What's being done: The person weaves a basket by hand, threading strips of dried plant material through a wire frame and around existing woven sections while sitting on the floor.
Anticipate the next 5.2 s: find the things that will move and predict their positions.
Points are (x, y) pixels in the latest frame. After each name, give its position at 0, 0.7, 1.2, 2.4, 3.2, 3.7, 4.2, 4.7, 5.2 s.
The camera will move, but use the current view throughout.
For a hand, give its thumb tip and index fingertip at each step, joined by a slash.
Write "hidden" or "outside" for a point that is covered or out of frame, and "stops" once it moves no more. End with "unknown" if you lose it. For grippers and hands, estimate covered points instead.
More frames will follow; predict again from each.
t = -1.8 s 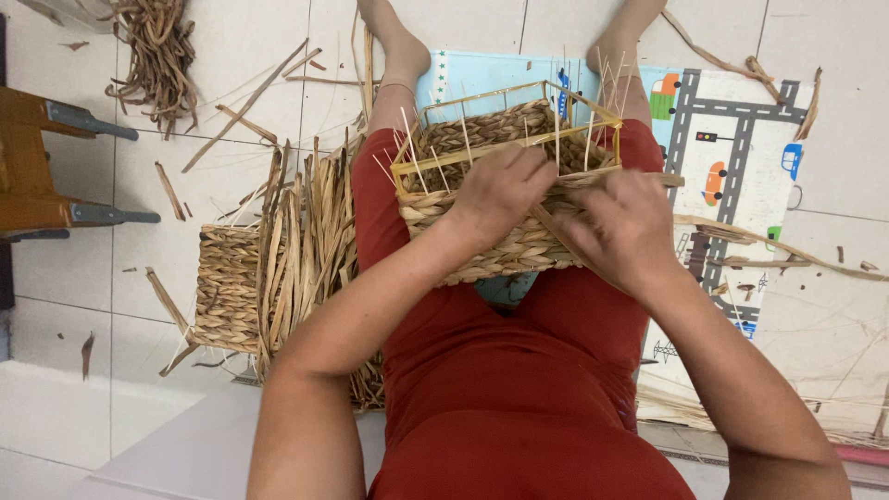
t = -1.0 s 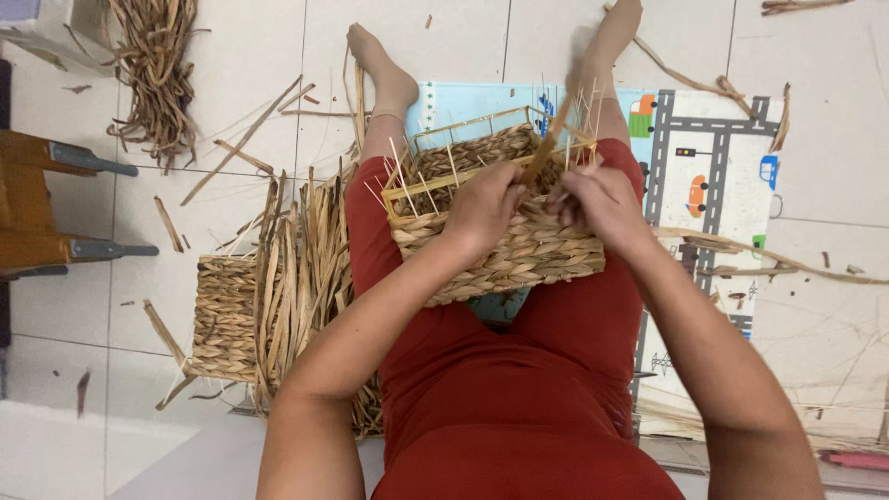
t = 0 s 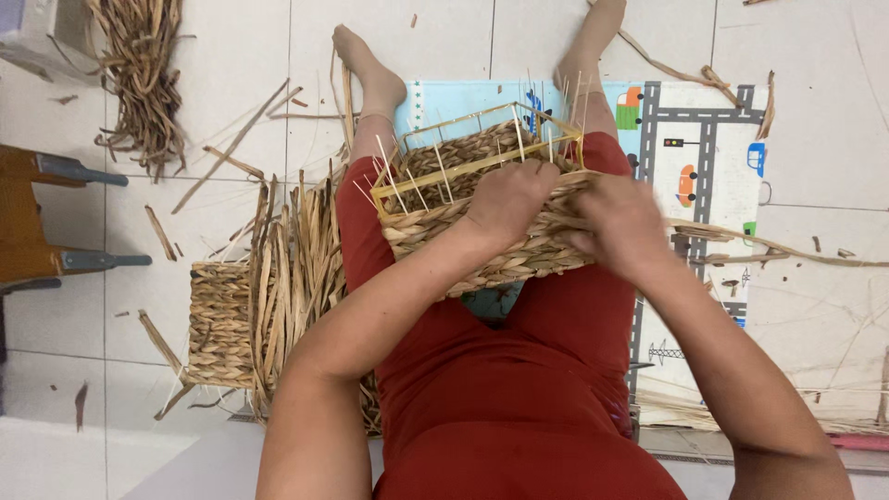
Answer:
partly woven wire-frame basket: (483, 199) (486, 205) (487, 205) (486, 204) (485, 203) (483, 203) (480, 201) (477, 204) (468, 215)
dried strip with dark tip: (590, 95) (654, 113) (585, 118) (612, 183) (607, 197) (604, 206) stops
short brown dried strip: hidden hidden (600, 221) hidden (632, 67) (607, 120) (551, 145) (599, 139) (600, 166)
left hand: (537, 188)/(542, 182) (550, 192)/(543, 187) (547, 193)/(540, 202) (567, 179)/(564, 173) (556, 177)/(557, 173) (561, 176)/(562, 180) (554, 175)/(559, 185) (560, 190)/(566, 167) (291, 303)/(285, 302)
right hand: (572, 235)/(599, 212) (559, 193)/(561, 178) (567, 172)/(558, 159) (582, 212)/(596, 208) (580, 147)/(583, 142) (623, 152)/(621, 157) (609, 159)/(606, 142) (657, 154)/(656, 133) (696, 160)/(696, 145)

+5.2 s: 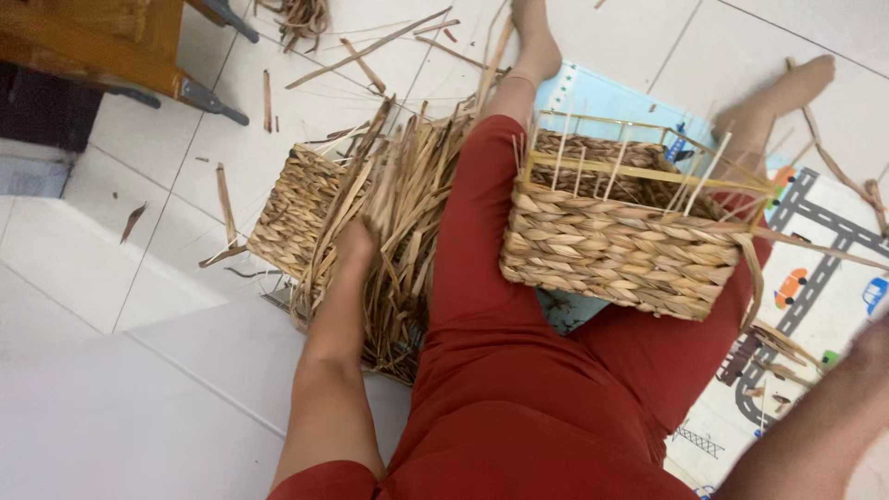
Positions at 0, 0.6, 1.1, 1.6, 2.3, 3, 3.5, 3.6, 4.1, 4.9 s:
partly woven wire-frame basket: (628, 222) (628, 222) (628, 222) (628, 222) (628, 222) (628, 222) (629, 211) (629, 211) (639, 206) (626, 209)
dried strip with dark tip: (756, 278) (756, 278) (756, 278) (756, 278) (756, 278) (756, 278) (756, 278) (756, 278) (756, 278) (786, 287)
short brown dried strip: (820, 250) (820, 250) (820, 250) (820, 250) (820, 250) (820, 250) (854, 222) (838, 228) hidden hidden
long tan dried strip: hidden hidden (431, 185) (458, 161) (589, 228) (712, 265) (820, 272) (812, 258) (832, 271) (791, 258)
left hand: (375, 226)/(370, 223) (376, 233)/(361, 218) (401, 223)/(398, 233) (473, 212)/(472, 196) (399, 166)/(399, 154) (609, 234)/(608, 228) (736, 210)/(740, 209) (732, 211)/(736, 210) (726, 233)/(733, 223) (763, 222)/(757, 214)
right hand: (860, 269)/(870, 254) (857, 254)/(862, 246) (771, 242)/(790, 231) (563, 278)/(559, 277) (757, 295)/(756, 298) (736, 292)/(769, 251) (791, 247)/(792, 243) (772, 237)/(770, 233) (748, 231)/(763, 227) (792, 223)/(798, 220)

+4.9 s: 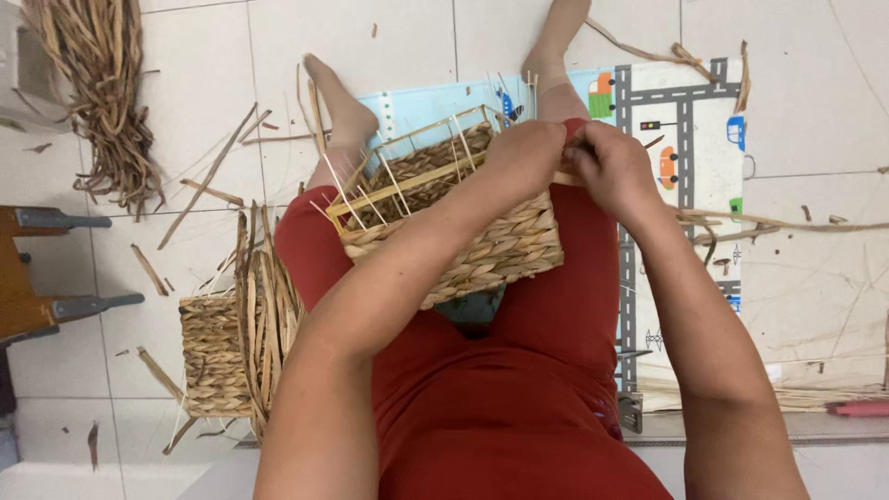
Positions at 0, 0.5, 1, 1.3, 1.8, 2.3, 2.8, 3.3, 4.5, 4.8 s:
partly woven wire-frame basket: (447, 208) (473, 204) (515, 220) (503, 185) (503, 188) (481, 202) (497, 195) (498, 194) (492, 199) (489, 195)
dried strip with dark tip: (562, 222) (554, 241) (512, 398) (446, 285) (448, 280) (445, 195) (453, 164) (517, 171) (586, 239) (525, 203)
long tan dried strip: (590, 178) (528, 267) (485, 420) (462, 352) (470, 338) (466, 329) (462, 323) (487, 336) (522, 222) (571, 270)
left hand: (555, 160)/(548, 155) (453, 245)/(452, 247) (420, 368)/(436, 354) (345, 245)/(353, 268) (368, 247)/(367, 242) (360, 232)/(355, 227) (365, 229)/(359, 225) (378, 226)/(369, 229) (381, 220)/(382, 220) (385, 213)/(388, 210)
right hand: (572, 150)/(575, 146) (606, 91)/(609, 88) (690, 77)/(674, 73) (696, 100)/(669, 93) (679, 115)/(656, 115) (443, 222)/(437, 187) (416, 212)/(405, 225) (448, 212)/(451, 223) (421, 236)/(413, 213) (439, 242)/(434, 243)

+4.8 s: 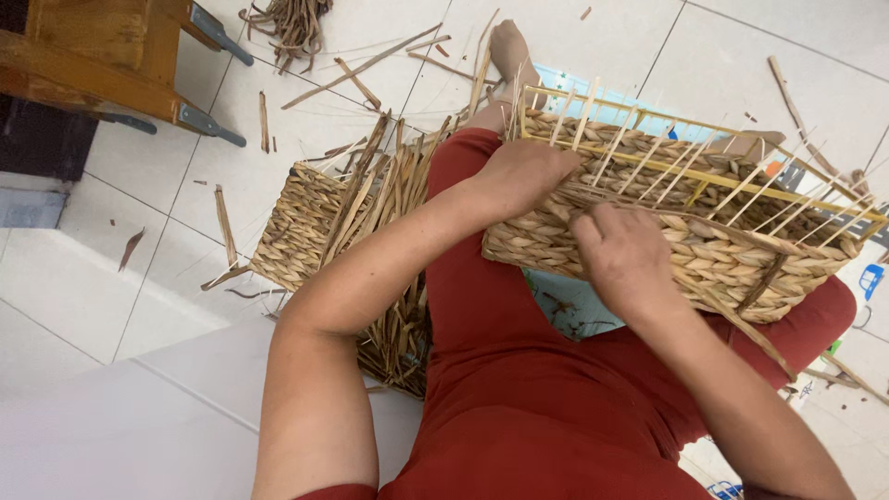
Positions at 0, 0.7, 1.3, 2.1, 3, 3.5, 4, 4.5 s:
dried strip with dark tip: (715, 229) (613, 256) (593, 281) (602, 206) (699, 267) (609, 244) stops
long tan dried strip: (722, 312) (697, 193) (727, 218) (756, 319) (738, 351) (691, 249) (790, 263) (743, 192)
left hand: (556, 176)/(559, 176) (558, 176)/(556, 176) (559, 178)/(561, 172) (572, 212)/(568, 205) (578, 189)/(579, 185) (584, 172)/(601, 163) (586, 202)/(588, 204) (597, 199)/(601, 195)
right hand: (593, 227)/(589, 226) (561, 221)/(561, 217) (578, 218)/(569, 217) (615, 234)/(624, 242) (613, 229)/(616, 204) (611, 222)/(623, 217) (648, 206)/(652, 204) (620, 201)/(619, 200)

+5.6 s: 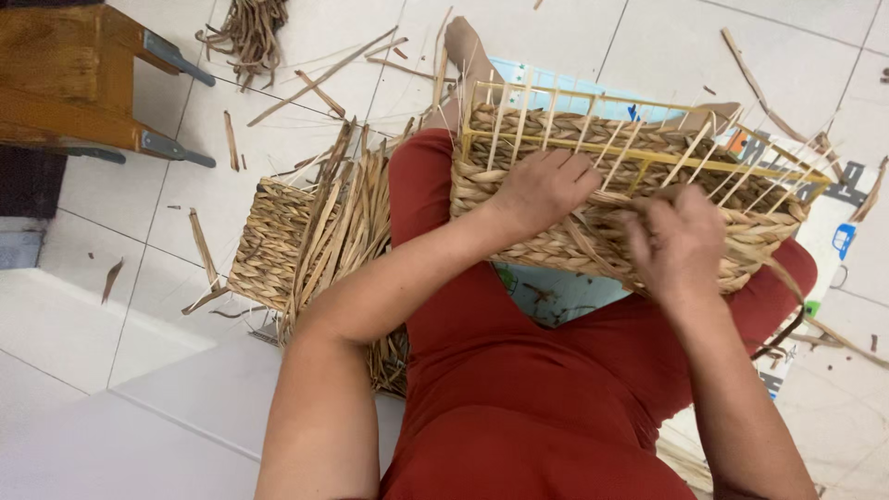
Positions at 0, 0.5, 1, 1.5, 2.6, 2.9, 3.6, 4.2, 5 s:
dried strip with dark tip: hidden hidden (719, 222) (733, 267) (607, 234) (634, 261) (656, 281) (783, 234) (638, 121)
long tan dried strip: (757, 260) (748, 297) (662, 257) (604, 230) (729, 154) (730, 174) (710, 218) (683, 249) (649, 287)
left hand: (585, 177)/(584, 178) (585, 184)/(578, 187) (583, 183)/(579, 184) (586, 175)/(576, 186) (608, 183)/(603, 178) (595, 193)/(596, 195) (598, 206)/(598, 193) (608, 190)/(600, 190) (622, 187)/(617, 183)
right hand: (627, 209)/(636, 206) (632, 197)/(638, 190) (625, 209)/(596, 217) (629, 204)/(635, 197) (639, 213)/(617, 216) (679, 207)/(683, 179) unknown

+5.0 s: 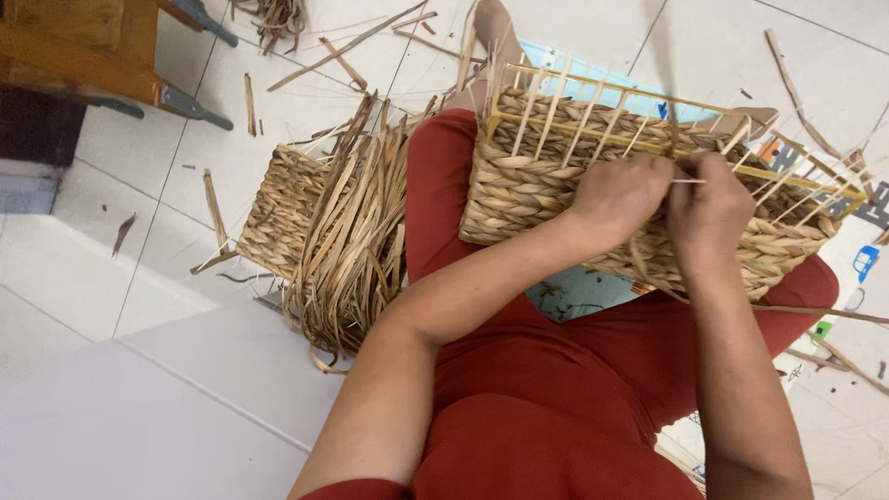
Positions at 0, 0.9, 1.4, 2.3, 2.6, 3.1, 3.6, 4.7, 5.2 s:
partly woven wire-frame basket: (660, 183) (653, 179) (641, 176) (658, 185) stops
dried strip with dark tip: (672, 118) (679, 91) (630, 113) hidden hidden hidden hidden hidden hidden
long tan dried strip: (667, 289) (665, 267) (665, 267) (712, 289) (716, 293) (701, 282) (702, 283) (686, 268) (679, 254)
golden-brown dried strip: hidden hidden hidden hidden hidden hidden hidden (383, 176) (373, 195)
left hand: (648, 186)/(643, 180) (661, 192)/(659, 185) (451, 182)/(456, 168) (361, 213)/(358, 209) (365, 207)/(361, 208) (367, 210)/(361, 209) (376, 223)/(366, 211) (360, 204)/(359, 201) (331, 217)/(327, 185)
right hand: (684, 168)/(686, 168) (690, 208)/(702, 209) (706, 205)/(725, 211) (840, 266)/(852, 257) (863, 293)/(858, 286) (809, 299)/(809, 295) (800, 296)/(797, 296) (772, 255)/(777, 250) (693, 241)/(695, 246)

